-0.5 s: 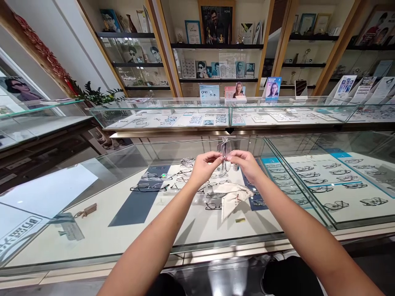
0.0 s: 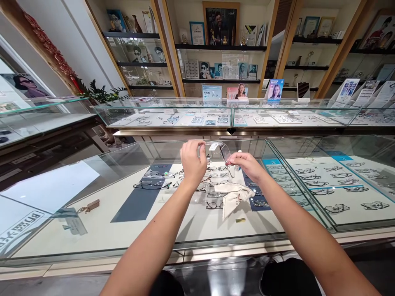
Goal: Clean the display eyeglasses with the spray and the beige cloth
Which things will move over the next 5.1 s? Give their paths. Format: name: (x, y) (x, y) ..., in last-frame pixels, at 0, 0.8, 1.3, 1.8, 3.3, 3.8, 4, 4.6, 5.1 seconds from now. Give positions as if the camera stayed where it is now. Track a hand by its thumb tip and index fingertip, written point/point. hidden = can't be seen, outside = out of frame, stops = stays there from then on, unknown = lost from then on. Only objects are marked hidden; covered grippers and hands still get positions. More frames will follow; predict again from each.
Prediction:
thin-framed clear eyeglasses with tag: (221, 153) (221, 147) (245, 146) (266, 139) (235, 147) (228, 151) (231, 149) (243, 142) (244, 142)
small white spray bottle: (227, 167) (227, 167) (227, 167) (227, 167) (214, 153) (212, 156) (213, 157) (220, 155) (224, 163)
left hand: (203, 146)/(206, 146) (211, 149)/(203, 136) (232, 161)/(229, 158) (246, 172)/(243, 160) (220, 148)/(220, 153) (219, 149)/(217, 157) (220, 150)/(219, 158) (223, 159)/(223, 158) (228, 170)/(224, 165)
right hand: (229, 161)/(230, 164) (233, 156)/(234, 160) (248, 147)/(248, 149) (273, 132)/(270, 136) (237, 152)/(234, 154) (229, 160)/(227, 162) (233, 155)/(231, 157) (244, 145)/(240, 147) (244, 145)/(242, 146)

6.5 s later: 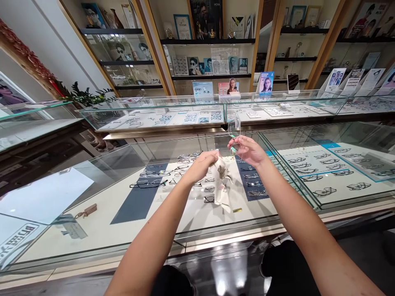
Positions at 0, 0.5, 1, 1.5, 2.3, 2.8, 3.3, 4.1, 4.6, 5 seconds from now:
thin-framed clear eyeglasses with tag: (235, 135) (223, 143) (225, 141) stops
beige cleaning cloth: (221, 181) (216, 178) (220, 179) (225, 175) (224, 174) (222, 175) (223, 171) (225, 173) (226, 174) (222, 175)
left hand: (218, 158)/(213, 164) (215, 146)/(209, 155) (212, 147)/(217, 158) (228, 152)/(218, 156) (234, 164)/(230, 156) (234, 158)/(230, 161) (234, 157)/(230, 154) (237, 161)/(231, 160) (230, 157)/(230, 163) (227, 153)/(225, 165)
right hand: (238, 139)/(236, 142) (224, 150)/(223, 151) (226, 147)/(224, 147) (227, 145)/(225, 147) (227, 144)/(228, 147) (228, 144)/(229, 147) (226, 146)/(226, 147) (227, 147)/(226, 149) (229, 146)/(228, 149) (225, 150)/(225, 152)

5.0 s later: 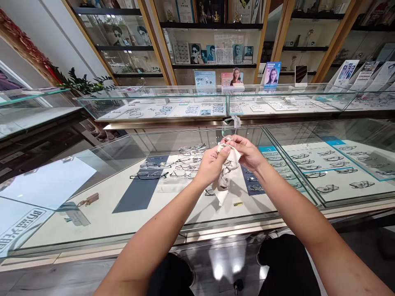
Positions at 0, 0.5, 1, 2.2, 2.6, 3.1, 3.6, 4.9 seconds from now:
thin-framed clear eyeglasses with tag: (230, 133) (224, 136) (224, 141) (223, 141) (224, 148) (233, 132) (242, 129) (230, 151)
beige cleaning cloth: (225, 169) (218, 160) (220, 159) (220, 160) (217, 161) (226, 160) (232, 163) (238, 188)
left hand: (232, 147)/(228, 159) (211, 133)/(219, 143) (234, 152)/(226, 142) (217, 137)/(221, 144) (222, 139)/(219, 147) (211, 135)/(218, 141) (228, 148)/(227, 150) (239, 158)/(226, 137)
right hand: (230, 144)/(229, 145) (232, 148)/(232, 152) (230, 149)/(229, 152) (228, 148)/(226, 153) (225, 158)/(222, 160) (239, 139)/(237, 143) (247, 133)/(246, 137) (243, 157)/(245, 160)

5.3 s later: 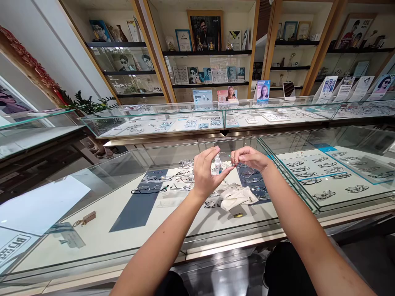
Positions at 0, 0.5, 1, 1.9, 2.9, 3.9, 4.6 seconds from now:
thin-framed clear eyeglasses with tag: (226, 160) (205, 115) (196, 94) (203, 96) stops
left hand: (233, 167)/(220, 150) (195, 121)/(151, 96) (195, 102)/(150, 84) (195, 102)/(169, 87) (191, 101)/(164, 88) (191, 100)/(169, 91) (190, 101)/(169, 91)
right hand: (238, 159)/(238, 164) (251, 116)/(250, 109) (221, 110)/(232, 77) (228, 103)/(235, 82) (228, 101)/(234, 91) stops

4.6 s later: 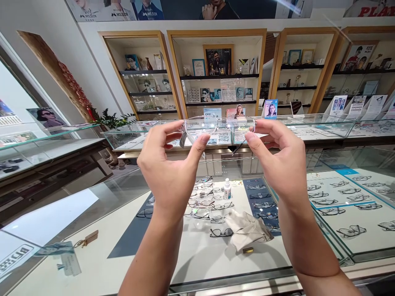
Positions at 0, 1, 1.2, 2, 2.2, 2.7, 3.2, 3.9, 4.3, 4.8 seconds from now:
thin-framed clear eyeglasses with tag: (220, 130) (220, 130) (220, 129) (222, 127) (223, 128) (220, 130) (225, 122) (216, 121) (216, 123) (221, 125)
left hand: (208, 135)/(188, 126) (211, 135)/(190, 125) (210, 134)/(190, 124) (211, 141)/(188, 124) (211, 139)/(191, 123) (213, 142)/(190, 125) (213, 137)/(192, 121) (209, 142)/(177, 118) (205, 138)/(179, 118) (217, 139)/(187, 120)
right hand: (246, 134)/(251, 125) (248, 135)/(250, 122) (248, 135)/(250, 121) (250, 133)/(253, 116) (252, 133)/(257, 115) (249, 135)/(250, 121) (251, 134)/(254, 115) (258, 124)/(249, 116) (258, 123)/(250, 120) (264, 120)/(251, 119)

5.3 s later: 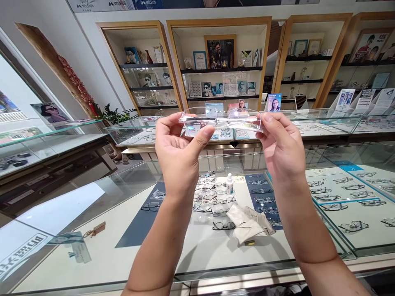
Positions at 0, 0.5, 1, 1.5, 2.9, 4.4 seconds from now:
thin-framed clear eyeglasses with tag: (222, 120) (225, 116) (242, 130) (210, 142) (211, 200) (254, 193)
glass display case door with metal edge: hidden hidden hidden (134, 291) (134, 291) outside
left hand: (213, 129)/(186, 113) (205, 124)/(190, 114) (220, 129)/(226, 133) (163, 179)/(160, 177) (126, 223)/(119, 221) outside
right hand: (262, 116)/(251, 116) (270, 116)/(253, 114) (235, 142)/(232, 140) (217, 153)/(219, 158) (205, 205)/(208, 198) (245, 199)/(256, 192)

